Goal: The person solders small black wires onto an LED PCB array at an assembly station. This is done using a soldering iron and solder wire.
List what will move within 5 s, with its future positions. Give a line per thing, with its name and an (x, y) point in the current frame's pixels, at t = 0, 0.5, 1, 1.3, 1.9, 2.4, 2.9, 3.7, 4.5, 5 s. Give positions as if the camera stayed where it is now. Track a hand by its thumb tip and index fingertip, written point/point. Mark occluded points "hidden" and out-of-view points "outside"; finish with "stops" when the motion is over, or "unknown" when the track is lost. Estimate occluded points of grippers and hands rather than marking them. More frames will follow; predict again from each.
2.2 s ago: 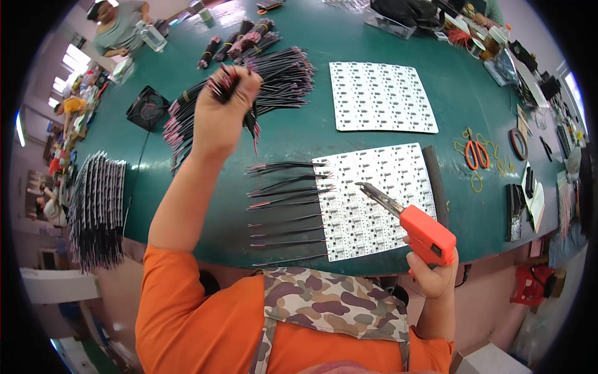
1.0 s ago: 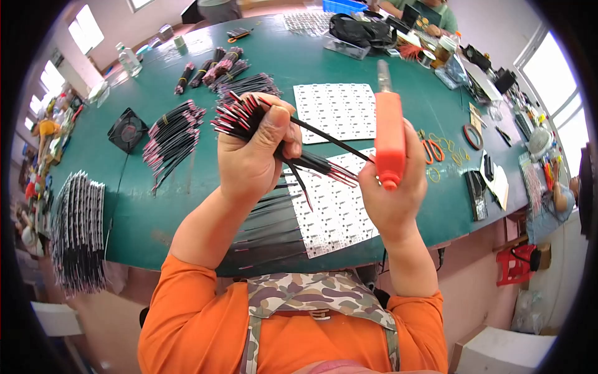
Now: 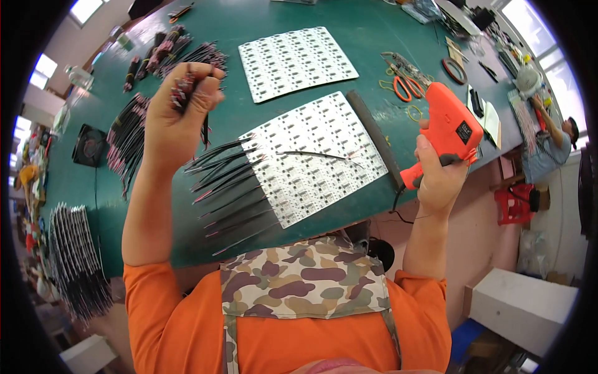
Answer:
orange soldering gun: (450, 126) (450, 159) (413, 146) (374, 143) (398, 137) (404, 157) (399, 176) (360, 193) (368, 192) (359, 196)
handful of black wires: (190, 96) (268, 150) (284, 151) (255, 117) (267, 130) (151, 93) (244, 181) (235, 183) stops
single black wire: (316, 154) (323, 159) (342, 163) (326, 149) (330, 114) (157, 63) hidden hidden hidden hidden
left hand: (216, 81)/(221, 80) (285, 161)/(284, 150) (290, 157)/(293, 147) (286, 136)/(285, 127) (298, 84)/(297, 80) (164, 48)/(176, 45) (253, 181)/(260, 167) (260, 186)/(270, 175) stops
right hand: (420, 138)/(431, 120) (428, 170)/(437, 153) (387, 169)/(405, 136) (362, 169)/(378, 130) (365, 161)/(382, 131) (369, 181)/(378, 157) (380, 203)/(380, 173) (355, 217)/(351, 189) stops

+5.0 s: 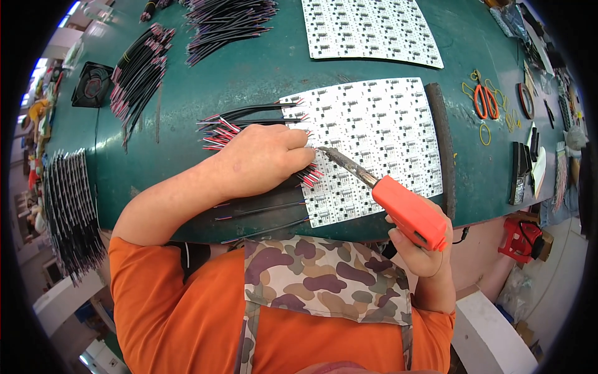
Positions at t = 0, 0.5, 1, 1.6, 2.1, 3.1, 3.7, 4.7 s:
orange soldering gun: (408, 211) (405, 215) (412, 215) (406, 221) (403, 225) (428, 214) (433, 217) (421, 224)
handful of black wires: (264, 153) (264, 152) (264, 153) (263, 155) (262, 155) (158, 90) (184, 67) (267, 165)
left hand: (295, 162)/(311, 153) (296, 161)/(299, 157) (292, 162)/(310, 154) (295, 165)/(300, 161) (291, 165)/(308, 158) (149, 62)/(154, 55) (213, 69)/(202, 64) (293, 180)/(300, 172)
right hand: (393, 234)/(401, 202) (393, 234)/(402, 201) (397, 236)/(405, 206) (393, 243)/(400, 212) (390, 245)/(399, 210) (407, 238)/(415, 210) (411, 240)/(415, 215) (403, 245)/(406, 217)

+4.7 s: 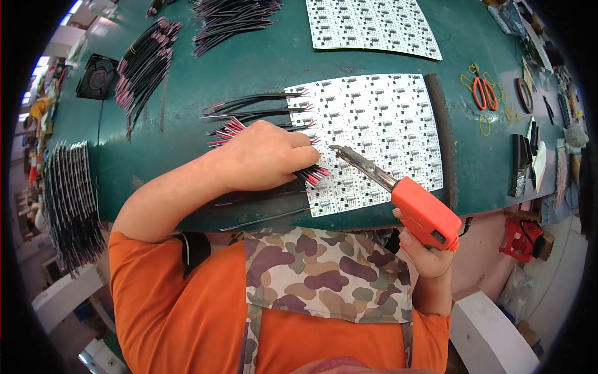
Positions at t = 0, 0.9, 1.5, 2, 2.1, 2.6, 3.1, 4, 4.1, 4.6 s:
orange soldering gun: (424, 212) (410, 219) (415, 220) (410, 223) (410, 223) (415, 222) (409, 227) (424, 229) stops
handful of black wires: (269, 152) (270, 153) (270, 151) (269, 152) (270, 153) (269, 151) (270, 152) (286, 137) (287, 137) (273, 168)
left hand: (295, 167)/(302, 159) (297, 168)/(308, 160) (297, 165)/(315, 157) (301, 166)/(314, 158) (301, 166)/(314, 158) (300, 165)/(312, 157) (302, 169)/(313, 161) (307, 154)/(304, 133) (307, 154)/(300, 133) (292, 181)/(312, 168)
right hand: (406, 234)/(409, 204) (396, 238)/(401, 212) (399, 239)/(405, 213) (396, 240)/(402, 214) (396, 241)/(401, 214) (398, 243)/(405, 214) (396, 243)/(404, 215) (404, 247)/(419, 214) stops

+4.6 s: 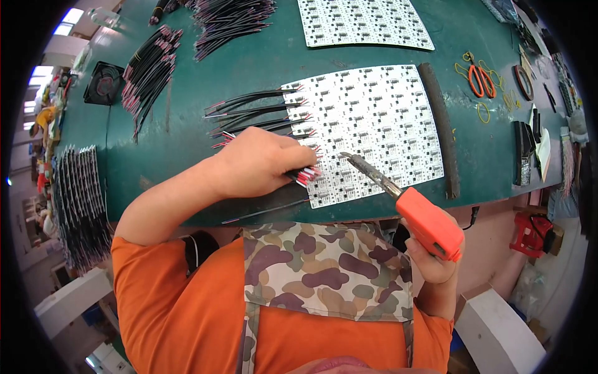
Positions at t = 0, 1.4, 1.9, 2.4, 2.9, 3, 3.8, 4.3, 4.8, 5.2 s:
orange soldering gun: (428, 222) (418, 225) (413, 224) (411, 226) (416, 229) (415, 228) (419, 230) (410, 230) (427, 233) (490, 212)
left hand: (292, 174)/(310, 160) (303, 177)/(305, 170) (303, 177)/(310, 169) (304, 178)/(309, 169) (303, 179)/(316, 167) (303, 178)/(317, 166) (303, 178)/(313, 168) (304, 180)/(306, 172) (303, 181)/(307, 173) (280, 166)/(297, 156)
right hand: (409, 242)/(424, 206) (404, 244)/(413, 203) (400, 240)/(405, 209) (400, 239)/(406, 209) (402, 243)/(411, 213) (401, 243)/(407, 212) (404, 249)/(410, 212) (398, 242)/(405, 214) (409, 245)/(411, 221) (474, 224)/(484, 191)

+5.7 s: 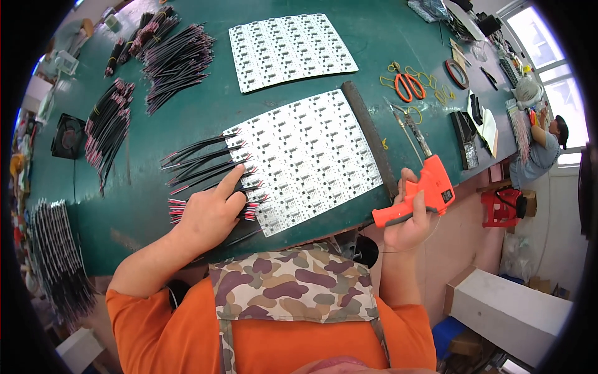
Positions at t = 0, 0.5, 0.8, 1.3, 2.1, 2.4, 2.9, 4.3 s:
orange soldering gun: (430, 187) (427, 179) (432, 180) (433, 192) (401, 196) (407, 215) (372, 239) (367, 245)
handful of black wires: (215, 210) (212, 194) (213, 209) (116, 161) (186, 171) (225, 210) (232, 210) (233, 211)
left hand: (234, 209)/(234, 201) (235, 204)/(237, 191) (239, 209)/(249, 195) (105, 143)/(111, 139) (205, 165)/(198, 149) (249, 220)/(263, 206) (258, 217)/(265, 207) (259, 218)/(269, 207)
right hand: (420, 190)/(427, 170) (420, 184)/(422, 162) (424, 184)/(427, 161) (420, 199)/(429, 169) (390, 219)/(388, 184) (386, 247)/(387, 210) (361, 261)/(357, 231) (358, 264)/(355, 233)

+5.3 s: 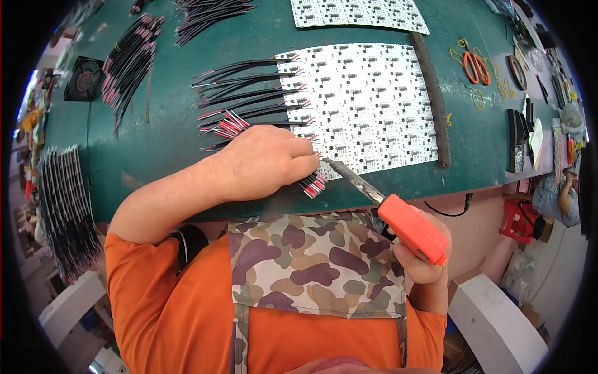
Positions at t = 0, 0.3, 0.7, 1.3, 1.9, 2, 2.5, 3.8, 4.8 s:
orange soldering gun: (412, 228) (411, 231) (416, 230) (426, 229) (420, 234) (417, 235) (408, 236) (415, 240) (418, 243)
handful of black wires: (267, 156) (269, 156) (268, 155) (284, 148) (268, 171) (268, 172) stops
left hand: (297, 171)/(315, 159) (297, 170)/(314, 160) (297, 168)/(304, 162) (295, 157)/(307, 140) (295, 182)/(313, 173) (297, 184)/(306, 175) (299, 183)/(315, 173) (299, 184)/(301, 176) (301, 186)/(302, 177)
right hand: (396, 245)/(405, 210) (395, 247)/(406, 211) (396, 247)/(404, 214) (405, 251)/(417, 214) (401, 253)/(408, 219) (400, 252)/(407, 220) (395, 250)/(405, 219) (396, 252)/(409, 222) (400, 254)/(405, 237)

